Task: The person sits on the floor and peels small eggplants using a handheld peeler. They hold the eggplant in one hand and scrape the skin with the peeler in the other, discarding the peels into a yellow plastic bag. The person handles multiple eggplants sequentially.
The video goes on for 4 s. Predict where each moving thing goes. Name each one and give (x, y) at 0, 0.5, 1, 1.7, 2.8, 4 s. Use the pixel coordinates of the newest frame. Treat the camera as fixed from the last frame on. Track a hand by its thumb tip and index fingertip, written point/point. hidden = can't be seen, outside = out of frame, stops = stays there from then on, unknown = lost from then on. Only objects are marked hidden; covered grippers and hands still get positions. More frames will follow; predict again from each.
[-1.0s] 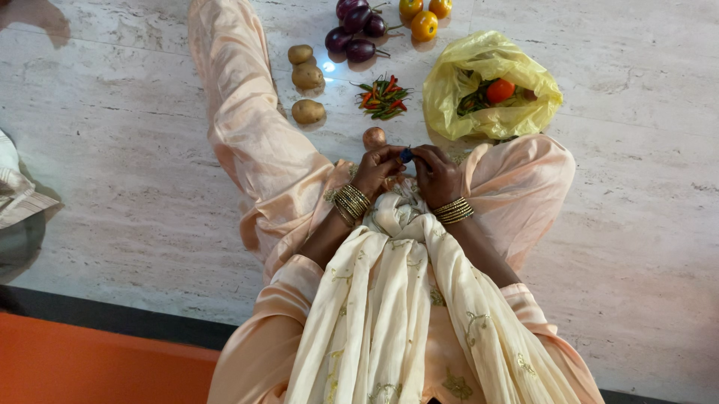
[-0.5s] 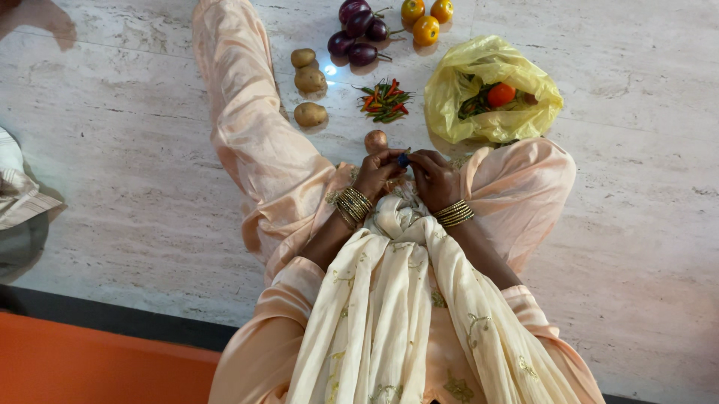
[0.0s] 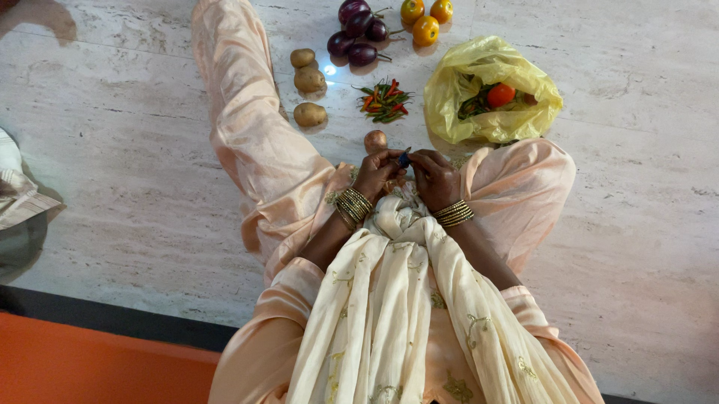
small blue peeler: (403, 160) (406, 158) (406, 160) (419, 153) (497, 105) (419, 161)
small green chili: (406, 153) (396, 145) (385, 101) hidden hidden hidden
left hand: (400, 160)/(405, 152) (391, 153)/(395, 147) (382, 106)/(383, 100) (379, 134)/(371, 133) (478, 101)/(476, 100) (399, 174)/(402, 168)
right hand: (415, 162)/(412, 154) (416, 162)/(413, 154) (417, 164)/(414, 155) (427, 160)/(426, 148) (498, 116)/(502, 106) (427, 171)/(424, 157)

